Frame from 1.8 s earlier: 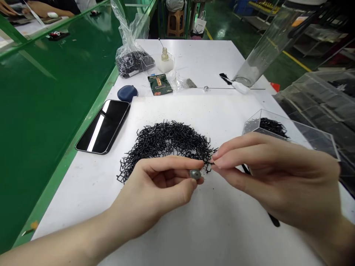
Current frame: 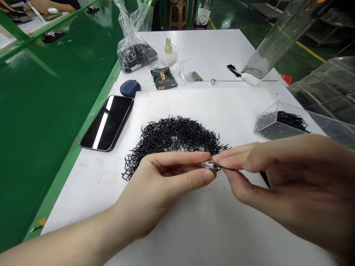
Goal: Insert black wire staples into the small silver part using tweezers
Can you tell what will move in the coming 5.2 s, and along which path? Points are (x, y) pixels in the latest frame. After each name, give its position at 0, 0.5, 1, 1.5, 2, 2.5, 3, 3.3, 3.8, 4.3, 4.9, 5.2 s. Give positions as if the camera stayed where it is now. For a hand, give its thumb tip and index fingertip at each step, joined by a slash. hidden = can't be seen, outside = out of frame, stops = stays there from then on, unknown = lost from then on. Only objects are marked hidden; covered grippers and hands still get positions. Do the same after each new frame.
small silver metal part: (209, 166) (208, 168) (211, 175) (210, 177) (210, 177) (210, 174) (209, 172) (205, 165) (207, 184) (209, 199) stops
thin black wire piece: (226, 168) (226, 171) (228, 176) (228, 178) (228, 177) (228, 174) (226, 172) (237, 162) (240, 158) stops
left hand: (232, 172)/(213, 158) (228, 174)/(211, 159) (237, 195)/(214, 170) (240, 208)/(212, 174) (243, 210)/(211, 172) (235, 204)/(211, 170) (236, 201)/(213, 169) (229, 178)/(211, 150) (220, 205)/(223, 219) (213, 185)/(234, 156) (212, 211)/(253, 158) (215, 210)/(254, 160)
right hand: (222, 165)/(234, 171) (227, 166)/(237, 183) (212, 191)/(235, 178) (230, 175)/(246, 189) (230, 177)/(248, 189) (226, 175)/(247, 185) (224, 173)/(245, 185) (230, 163)/(258, 168) (230, 160)/(257, 163) (231, 158)/(257, 161) (232, 159)/(260, 168) (232, 161)/(259, 173)

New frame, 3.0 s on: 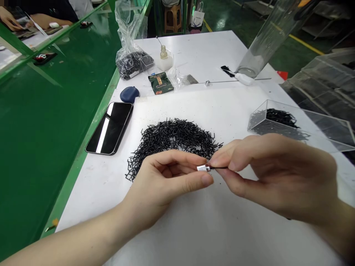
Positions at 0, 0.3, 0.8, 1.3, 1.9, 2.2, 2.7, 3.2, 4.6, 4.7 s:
small silver metal part: (204, 168) (200, 163) (204, 180) (207, 194) stops
thin black wire piece: (219, 168) (227, 158) (230, 154) (231, 152) (233, 153) (231, 154) (237, 145) (233, 147) hidden hidden
left hand: (227, 193)/(207, 165) (220, 172)/(205, 149) (217, 199)/(220, 211) (208, 180)/(223, 153) (208, 204)/(237, 154) (210, 202)/(239, 155) (215, 210)/(229, 146) (211, 215)/(220, 150) (201, 198)/(232, 192) (200, 196)/(230, 191)
right hand: (218, 169)/(233, 178) (223, 160)/(243, 162) (222, 157)/(241, 158) (223, 155)/(241, 156) (224, 156)/(245, 162) (224, 158)/(244, 166) (230, 151)/(256, 159) (226, 152)/(246, 162) (295, 104)/(298, 107) (303, 101)/(299, 108)

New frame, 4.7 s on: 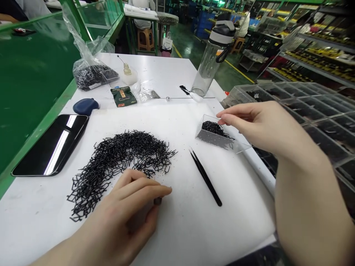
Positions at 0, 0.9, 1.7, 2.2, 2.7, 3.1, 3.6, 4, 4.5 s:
black tweezers: (206, 177) (202, 118) (196, 159) (195, 162) (195, 163) (195, 161) (193, 178) stops
left hand: (152, 206)/(173, 195) (155, 200)/(163, 200) (155, 197)/(159, 207) (155, 198)/(158, 210) (158, 197)/(160, 210) (156, 196)/(162, 204) (156, 193)/(158, 207) (157, 195)/(161, 204) (158, 195)/(163, 202)
right hand: (222, 118)/(220, 124) (188, 140)/(175, 146) (174, 171)/(173, 170) (174, 174)/(173, 173) (173, 174)/(173, 173) (174, 173)/(174, 172) (172, 196)/(164, 197) (174, 200)/(168, 200) (175, 196)/(167, 196)

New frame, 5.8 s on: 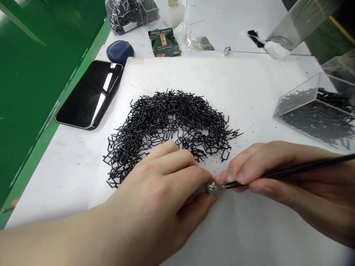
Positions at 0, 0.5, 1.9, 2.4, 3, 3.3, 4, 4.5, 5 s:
black tweezers: (291, 171) (292, 171) (307, 150) (304, 146) (302, 147) (302, 148) (301, 148) (300, 148) (304, 147)
left hand: (208, 183)/(208, 191) (209, 185)/(209, 192) (208, 185)/(208, 202) (207, 182)/(210, 193) (205, 183)/(207, 196) (207, 184)/(210, 197) (211, 186)/(202, 201) (211, 186)/(199, 207) (210, 186)/(205, 203)
right hand: (238, 185)/(235, 187) (239, 187)/(237, 190) (234, 160)/(239, 161) (237, 157)/(237, 154) (237, 160)/(241, 161) stops

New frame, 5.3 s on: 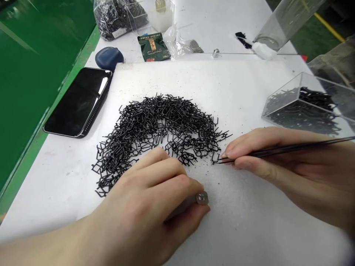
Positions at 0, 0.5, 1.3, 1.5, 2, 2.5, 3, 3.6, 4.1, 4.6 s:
black tweezers: (288, 149) (290, 147) (288, 147) (285, 148) (288, 144) (285, 147) (289, 146) (284, 183) (282, 187) (283, 188)
left hand: (200, 190)/(196, 207) (198, 191)/(195, 209) (199, 190)/(192, 211) (198, 190)/(193, 211) (199, 190)/(193, 208) (199, 190)/(205, 199) (201, 190)/(200, 202) (200, 190)/(198, 197) (200, 191)/(200, 198) (200, 197)/(211, 205)
right hand: (229, 161)/(230, 163) (228, 161)/(229, 164) (225, 157)/(226, 157) (227, 160)/(227, 160) (230, 158)/(230, 158) (228, 160)/(230, 161) (231, 161)/(232, 159) (225, 193)/(225, 203) (228, 200)/(223, 205) (228, 201)/(225, 207)

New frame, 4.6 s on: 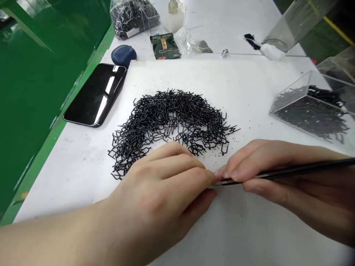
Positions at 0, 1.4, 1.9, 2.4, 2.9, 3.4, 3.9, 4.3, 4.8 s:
black tweezers: (288, 171) (287, 158) (294, 154) (292, 157) (288, 162) (288, 162) (286, 163) stops
left hand: (208, 182)/(218, 190) (202, 179)/(208, 186) (200, 181)/(207, 188) (200, 180)/(208, 186) (203, 182)/(208, 188) (201, 181)/(209, 189) stops
right hand: (235, 187)/(233, 189) (235, 176)/(233, 177) (232, 172)/(233, 174) (228, 174)/(229, 176) (232, 179)/(229, 183) (231, 181)/(229, 182) (232, 182)/(229, 180) (236, 185)/(231, 184) (233, 186)/(231, 183)

